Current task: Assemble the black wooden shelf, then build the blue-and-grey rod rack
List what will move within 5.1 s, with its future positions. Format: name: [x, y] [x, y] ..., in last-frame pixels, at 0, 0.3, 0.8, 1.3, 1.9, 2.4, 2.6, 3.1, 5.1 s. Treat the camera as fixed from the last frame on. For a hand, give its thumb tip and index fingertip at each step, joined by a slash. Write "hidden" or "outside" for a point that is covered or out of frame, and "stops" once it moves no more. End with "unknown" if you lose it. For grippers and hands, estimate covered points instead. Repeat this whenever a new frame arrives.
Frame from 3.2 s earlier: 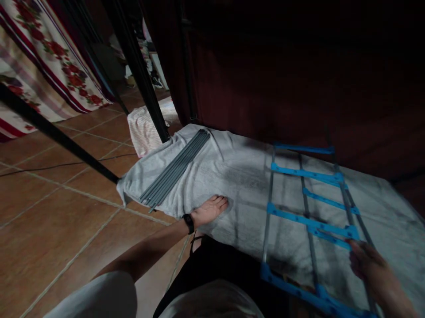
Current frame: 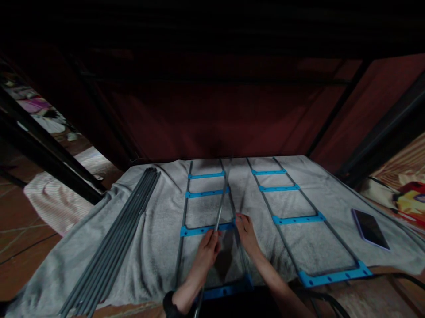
grey metal rod: [217, 225] [251, 226] [298, 168] [293, 160] [289, 162] [280, 151] [276, 154] [271, 163] [258, 176]
left hand: [220, 232]/[223, 235] [236, 245]/[237, 237] [184, 243]/[180, 242] unknown
right hand: [235, 221]/[235, 219] [251, 211]/[250, 219] [263, 184]/[265, 197] [250, 191]/[255, 201] [247, 194]/[254, 203] [242, 192]/[249, 200] [241, 192]/[248, 200] [243, 191]/[249, 198] [238, 212]/[240, 203]

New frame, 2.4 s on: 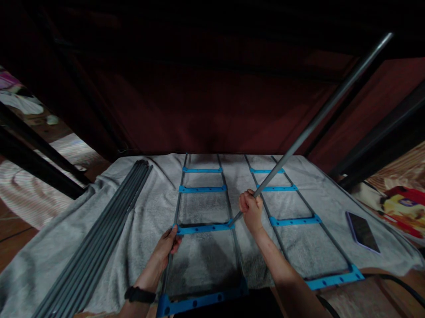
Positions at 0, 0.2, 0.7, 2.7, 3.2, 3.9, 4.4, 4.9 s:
blue-and-grey ladder-shaped rack side frame: [205, 220] [205, 219] [205, 221] [201, 230] [201, 230] [202, 223] stops
grey metal rod: [291, 152] [285, 155] [279, 165] [263, 178] [262, 197] stops
grey metal rod: hidden hidden hidden hidden [162, 208] [250, 153] [248, 117] [238, 113]
left hand: [180, 224]/[179, 237] [179, 224]/[178, 240] [180, 222]/[177, 237] [109, 248]/[117, 245] [157, 224]/[161, 227] [178, 206]/[177, 206] [176, 213]/[175, 211] [176, 213]/[175, 212]
right hand: [243, 194]/[250, 203] [242, 194]/[248, 202] [244, 193]/[249, 200] [237, 215]/[239, 205] [260, 209]/[258, 203] [240, 153]/[242, 162] [228, 136]/[231, 143] [221, 136]/[224, 144]

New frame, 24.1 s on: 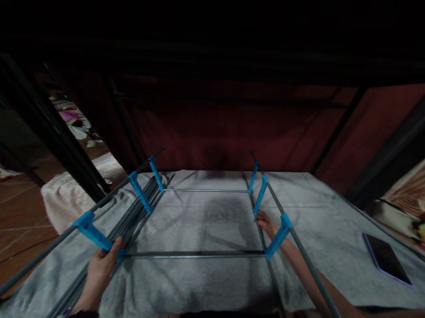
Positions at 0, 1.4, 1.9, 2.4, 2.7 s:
blue-and-grey ladder-shaped rack side frame: [116, 223] hidden hidden [131, 227] [133, 228]
blue-and-grey ladder-shaped rack side frame: [274, 227] hidden [292, 225] stops
grey metal rod: [196, 254] hidden [216, 255] stops
grey metal rod: [207, 191] hidden [217, 191] stops

